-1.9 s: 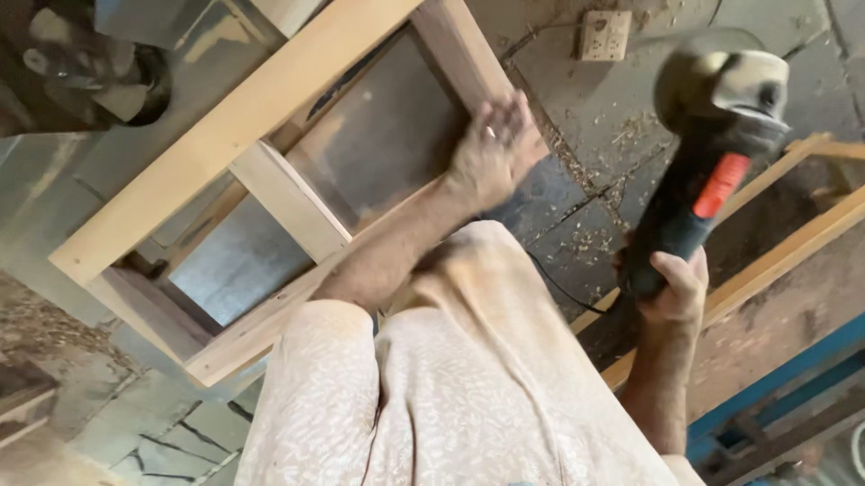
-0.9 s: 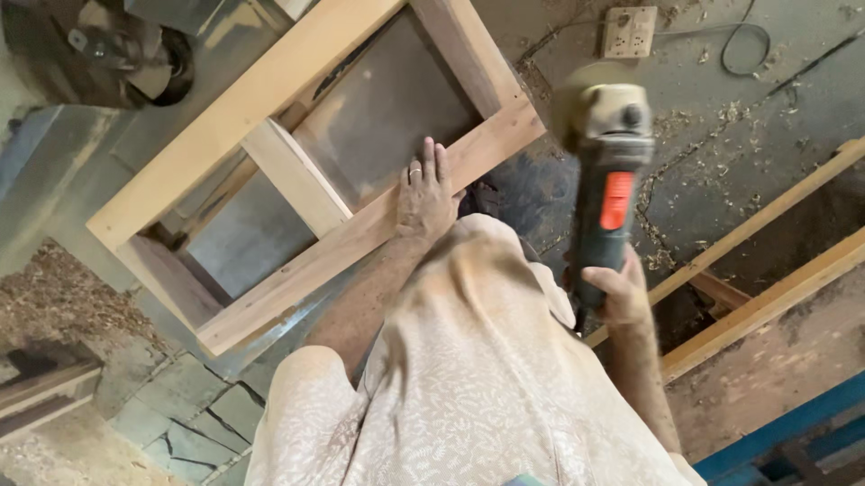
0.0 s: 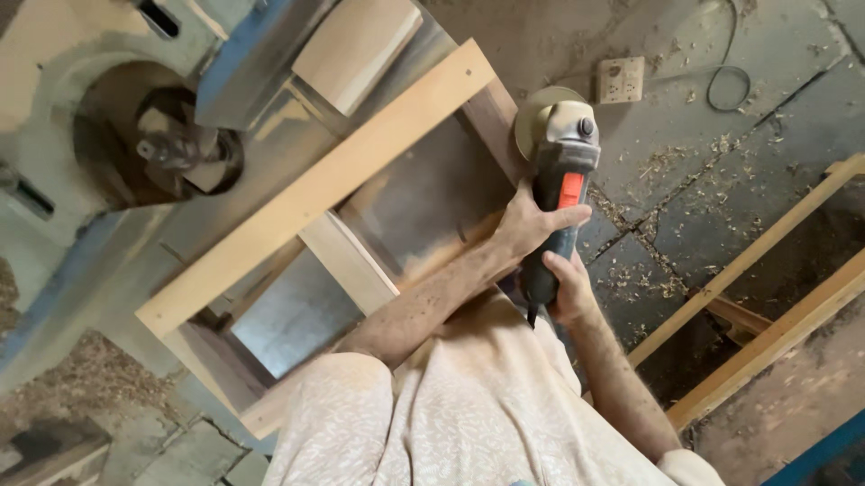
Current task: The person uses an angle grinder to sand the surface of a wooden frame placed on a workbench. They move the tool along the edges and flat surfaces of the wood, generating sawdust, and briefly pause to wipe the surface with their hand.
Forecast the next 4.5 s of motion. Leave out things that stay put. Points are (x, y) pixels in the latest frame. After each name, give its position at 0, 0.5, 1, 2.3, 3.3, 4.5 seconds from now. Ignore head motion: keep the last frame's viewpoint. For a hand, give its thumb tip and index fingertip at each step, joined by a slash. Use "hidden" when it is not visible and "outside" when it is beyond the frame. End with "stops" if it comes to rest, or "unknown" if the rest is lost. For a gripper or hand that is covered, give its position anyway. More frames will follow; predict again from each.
angle grinder with red switch: (561, 189) (488, 131) (539, 225) (538, 85) (542, 115) (516, 74)
wooden frame with crosspiece: (351, 263) (351, 263) (351, 263) (351, 263) (376, 216) (365, 228)
left hand: (583, 212)/(551, 179) (514, 146)/(492, 119) (561, 252)/(544, 211) (567, 97)/(532, 71) (429, 299)/(384, 270) (543, 68)/(515, 51)
right hand: (548, 258)/(538, 239) (485, 196)/(482, 181) (526, 293)/(524, 266) (544, 148)/(529, 146) (558, 185)/(546, 162) (538, 120)/(522, 125)

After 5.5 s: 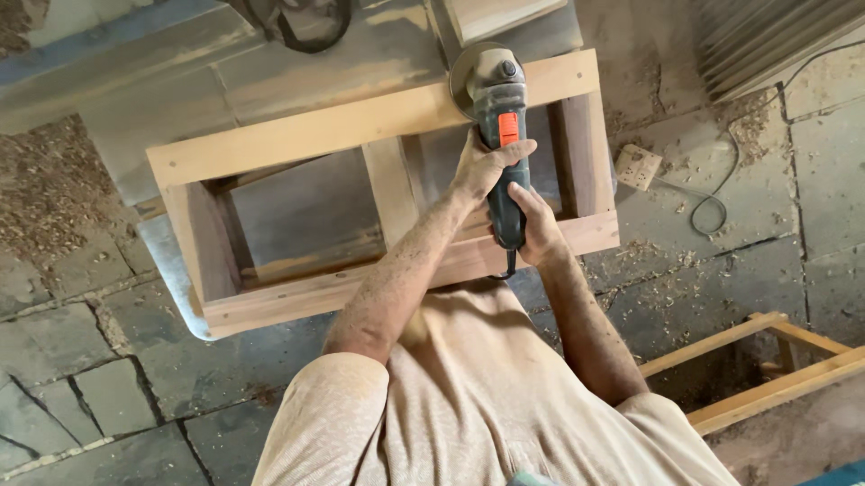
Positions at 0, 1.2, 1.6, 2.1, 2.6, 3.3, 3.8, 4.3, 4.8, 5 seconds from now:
angle grinder with red switch: (503, 139) (437, 151) (416, 155) (377, 164) (315, 180) (197, 217) (217, 282) (217, 215) (299, 190) (329, 177)
left hand: (528, 144)/(506, 126) (457, 154)/(442, 133) (436, 158)/(422, 140) (392, 168)/(377, 150) (322, 182)/(319, 168) (199, 214)/(198, 204) (212, 276)/(207, 266) (218, 210)/(216, 204) (306, 189)/(296, 179) (340, 176)/(326, 165)
right hand: (514, 185)/(500, 191) (454, 193)/(442, 203) (437, 197)/(427, 209) (404, 203)/(396, 220) (354, 211)/(351, 230) (236, 244)/(245, 253) (255, 301)/(265, 289) (260, 239)/(273, 240) (344, 218)/(349, 224) (371, 209)/(373, 214)

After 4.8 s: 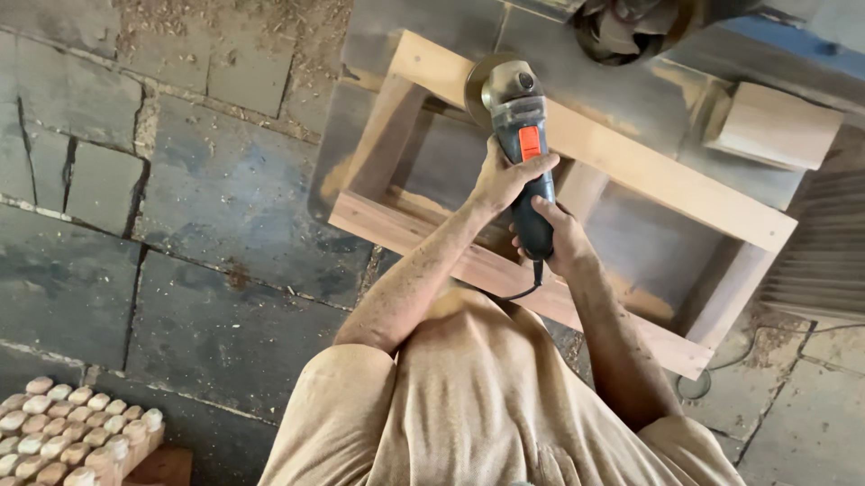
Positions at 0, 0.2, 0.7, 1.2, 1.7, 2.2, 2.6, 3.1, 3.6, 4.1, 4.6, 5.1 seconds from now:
angle grinder with red switch: (523, 149) (556, 159) (628, 179) (702, 230) (622, 194) (427, 123) (484, 153) (552, 190) (653, 227) (749, 277) (725, 253) (481, 151)
left hand: (551, 156)/(525, 137) (586, 169)/(557, 146) (659, 195)/(634, 172) (735, 255)/(718, 222) (650, 214)/(632, 184) (450, 126)/(429, 112) (508, 160)/(483, 139) (579, 202)/(549, 173) (680, 247)/(651, 212) (783, 304)/(746, 256) (750, 276)/(723, 236) (507, 158)/(478, 139)
right hand: (539, 199)/(524, 204) (567, 209)/(550, 212) (630, 229)/(609, 226) (685, 276)/(655, 273) (606, 244)/(578, 244) (441, 177)/(438, 175) (492, 207)/(488, 201) (553, 243)/(542, 238) (640, 277)/(623, 270) (727, 323)/(699, 309) (691, 298)/(660, 288) (497, 211)/(489, 197)

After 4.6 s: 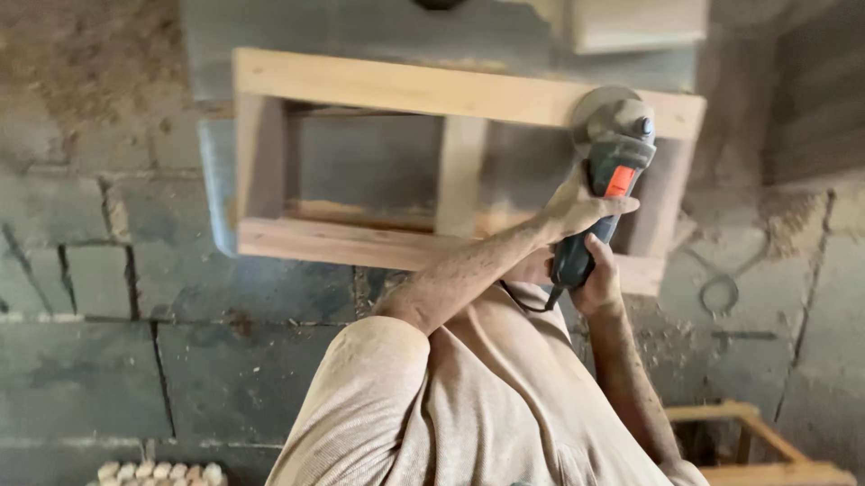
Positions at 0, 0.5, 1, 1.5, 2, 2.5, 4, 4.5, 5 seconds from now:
angle grinder with red switch: (610, 184) (332, 167) (294, 154) (388, 150) (474, 145) (552, 150) (601, 156) (524, 135) (441, 125)
left hand: (630, 203)/(605, 166) (343, 171)/(328, 156) (307, 151)/(292, 137) (406, 153)/(385, 129) (498, 153)/(473, 126) (581, 161)/(551, 130) (631, 170)/(600, 136) (550, 145)/(528, 117) (459, 131)/(438, 107)
right hand: (592, 238)/(566, 235) (368, 219)/(366, 205) (331, 199)/(333, 190) (420, 200)/(412, 200) (494, 202)/(483, 200) (563, 207)/(546, 205) (602, 214)/(570, 218) (536, 189)/(510, 199) (462, 176)/(442, 191)

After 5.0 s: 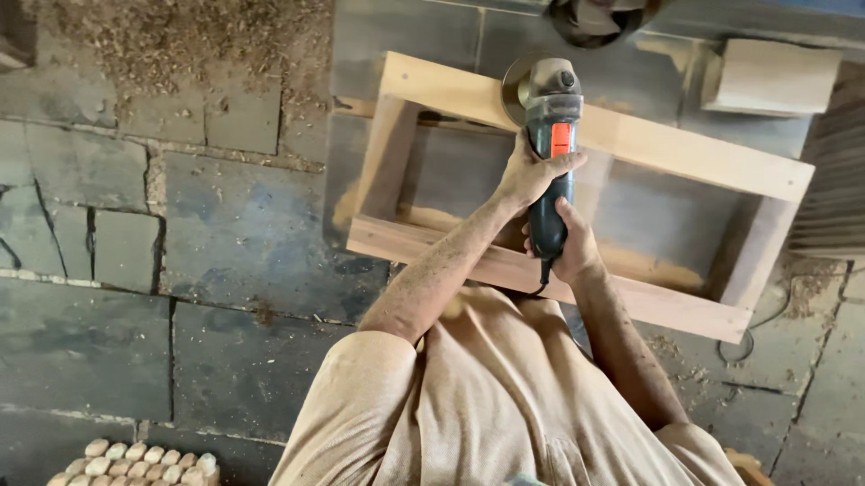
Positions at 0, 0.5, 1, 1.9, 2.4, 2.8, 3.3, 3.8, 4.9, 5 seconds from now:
angle grinder with red switch: (553, 147) (454, 153) (524, 169) (649, 192) (730, 212) (785, 224) (755, 216) (660, 183) (437, 114) (422, 123)
left hand: (579, 156)/(549, 129) (481, 156)/(461, 138) (552, 175)/(516, 147) (688, 207)/(645, 175) (772, 232)/(719, 189) (826, 247)/(778, 198) (793, 239)/(749, 192) (695, 198)/(662, 161) (458, 113)/(433, 96) (441, 123)/(417, 108)
right hand: (564, 199)/(536, 209) (482, 205)/(473, 200) (551, 220)/(534, 224) (666, 249)/(644, 245) (738, 271)/(709, 263) (777, 280)/(743, 268) (741, 270)/(704, 267) (655, 235)/(620, 242) (460, 161)/(452, 173) (448, 171)/(442, 179)

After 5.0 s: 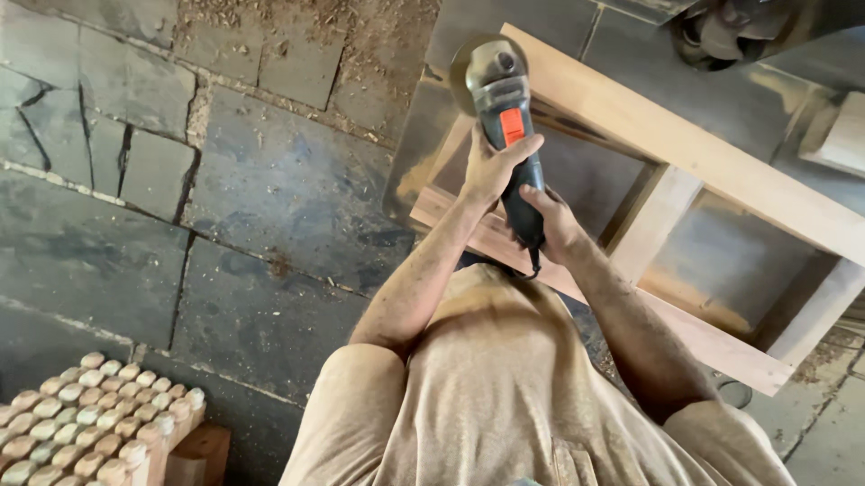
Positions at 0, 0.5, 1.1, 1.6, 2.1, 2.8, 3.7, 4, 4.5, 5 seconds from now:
angle grinder with red switch: (511, 132) (449, 251) (531, 137) (617, 186) (724, 240) (841, 310) (767, 251) (684, 191) (537, 99) (512, 159)
left hand: (537, 138)/(507, 115) (475, 248)/(447, 223) (559, 144)/(527, 121) (653, 204)/(613, 161) (759, 262)/(730, 221) outside/(850, 288) (801, 278)/(771, 230) (714, 209)/(683, 169) (566, 107)/(549, 88) (539, 169)/(513, 141)
right hand: (526, 187)/(513, 192) (485, 297)/(475, 255) (548, 193)/(535, 197) (623, 244)/(602, 245) (711, 290)/(684, 287) (807, 352)/(778, 342) (739, 299)/(704, 295) (667, 240)/(634, 245) (542, 154)/(531, 160) (520, 213)/(510, 215)

